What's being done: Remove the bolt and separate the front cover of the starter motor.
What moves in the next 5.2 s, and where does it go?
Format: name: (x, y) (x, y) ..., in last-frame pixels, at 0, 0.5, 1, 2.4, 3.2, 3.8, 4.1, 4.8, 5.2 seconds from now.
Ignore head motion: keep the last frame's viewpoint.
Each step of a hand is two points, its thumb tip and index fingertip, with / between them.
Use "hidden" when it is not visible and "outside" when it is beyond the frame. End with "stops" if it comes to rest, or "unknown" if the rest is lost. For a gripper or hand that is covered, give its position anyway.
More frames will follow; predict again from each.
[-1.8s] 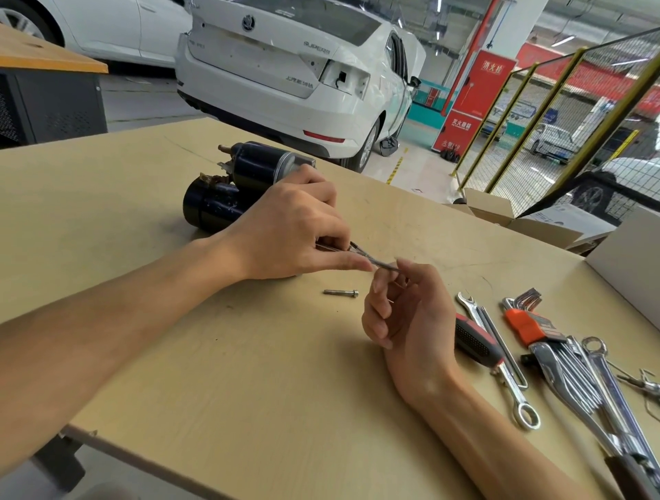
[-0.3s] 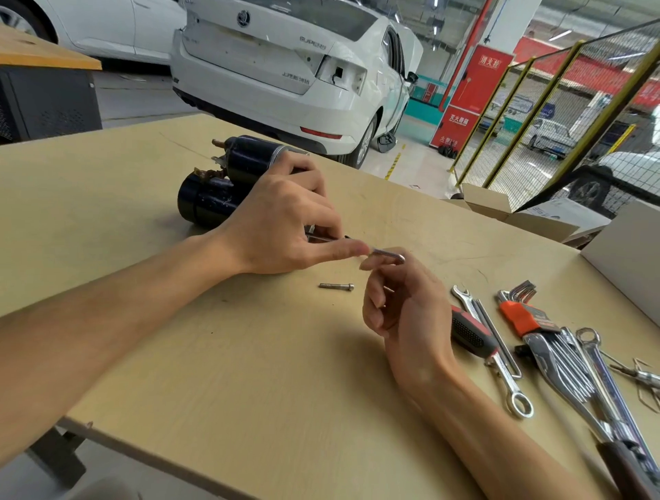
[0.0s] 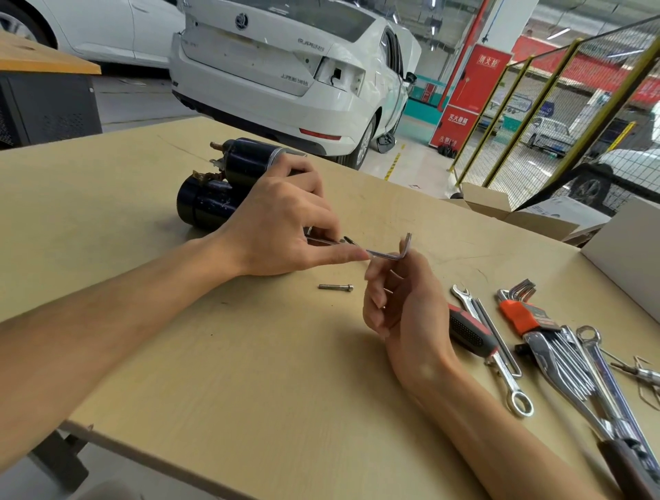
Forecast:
right hand: (396, 243)/(370, 279) (383, 265)/(360, 267) (398, 239)/(382, 290) (384, 257)/(362, 268) (384, 267)/(360, 262) (394, 255)/(371, 278) (381, 270)/(359, 271) (396, 245)/(371, 282) (387, 268)/(362, 263)

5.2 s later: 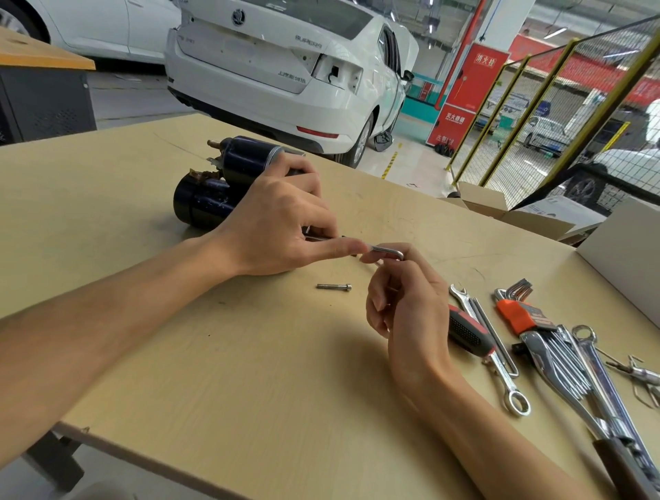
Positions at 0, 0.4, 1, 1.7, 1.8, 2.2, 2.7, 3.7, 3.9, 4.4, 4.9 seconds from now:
right hand: (386, 268)/(361, 264) (394, 243)/(372, 281) (385, 263)/(367, 258) (383, 267)/(366, 270) (383, 265)/(366, 263) (393, 242)/(374, 282) (387, 264)/(362, 259) (385, 262)/(368, 271) (377, 265)/(368, 259) (387, 267)/(376, 271) (402, 239)/(377, 273)

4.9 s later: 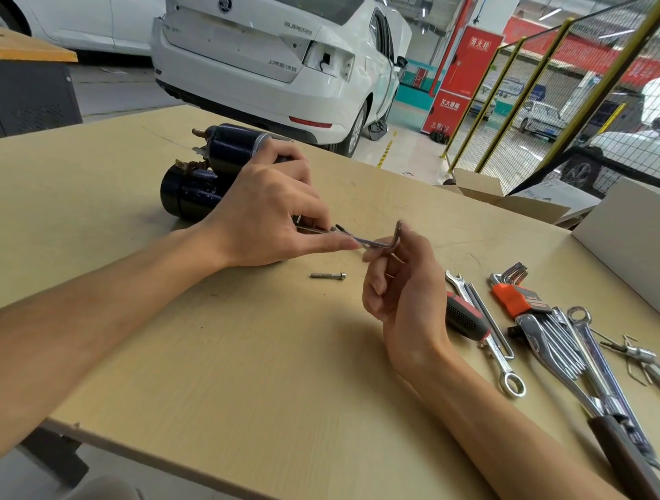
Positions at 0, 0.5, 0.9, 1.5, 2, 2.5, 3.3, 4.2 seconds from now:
right hand: (395, 224)/(369, 259) (369, 253)/(368, 248) (387, 232)/(365, 258) (387, 225)/(365, 266) (371, 247)/(365, 245) (390, 224)/(369, 263) (393, 220)/(368, 263) (380, 260)/(363, 260)

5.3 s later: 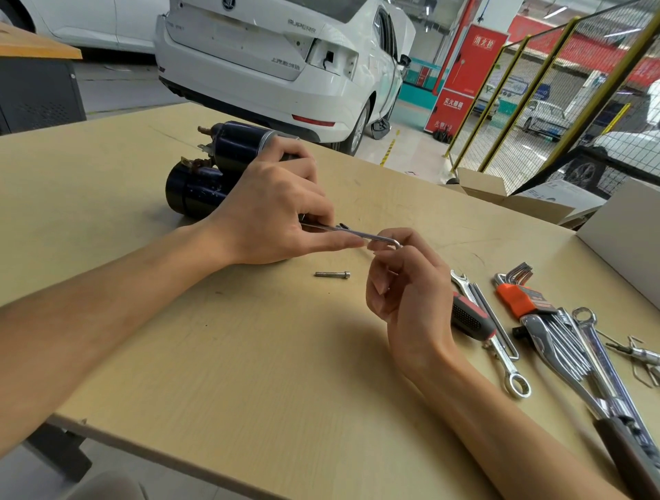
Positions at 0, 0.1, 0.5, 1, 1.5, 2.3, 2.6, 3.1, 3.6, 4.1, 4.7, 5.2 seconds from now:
right hand: (377, 259)/(373, 258) (379, 257)/(375, 253) (397, 223)/(373, 266) (382, 260)/(368, 261) (398, 223)/(374, 266) (381, 258)/(365, 261) (387, 247)/(372, 246) (387, 246)/(373, 271) (382, 255)/(364, 257) (390, 239)/(377, 271) (395, 240)/(375, 253) (381, 254)/(361, 257)

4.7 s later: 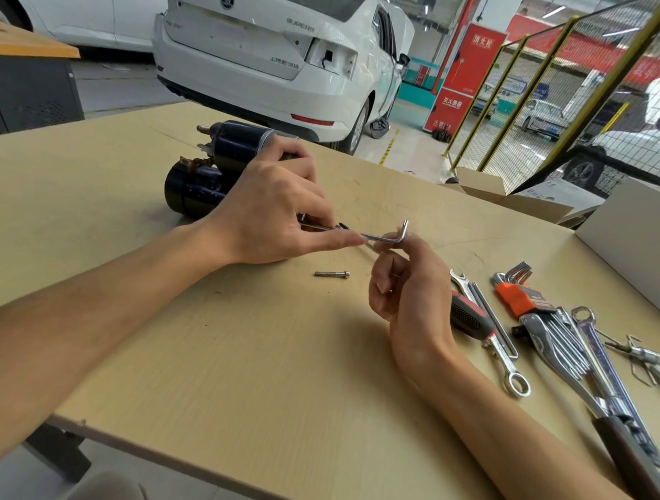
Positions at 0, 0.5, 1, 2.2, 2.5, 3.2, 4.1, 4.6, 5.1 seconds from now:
right hand: (394, 239)/(374, 252) (381, 253)/(361, 256) (395, 227)/(373, 267) (389, 244)/(371, 270) (382, 260)/(363, 265) (390, 232)/(374, 268) (395, 227)/(373, 266) (382, 252)/(362, 256) (394, 223)/(381, 278)

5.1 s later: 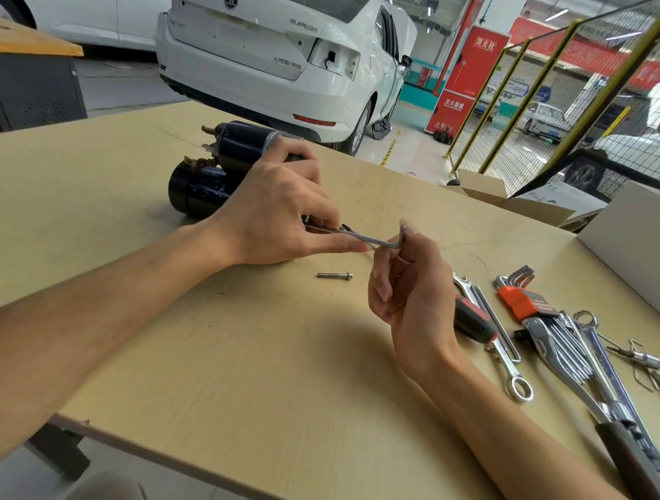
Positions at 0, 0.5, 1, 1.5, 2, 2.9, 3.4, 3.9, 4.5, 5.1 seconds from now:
right hand: (399, 227)/(386, 282) (387, 264)/(367, 269) (399, 230)/(386, 270) (387, 254)/(367, 253) (389, 247)/(373, 269) (385, 258)/(364, 262) (399, 229)/(376, 266) (388, 253)/(369, 248) (387, 255)/(368, 254) (394, 242)/(377, 269)

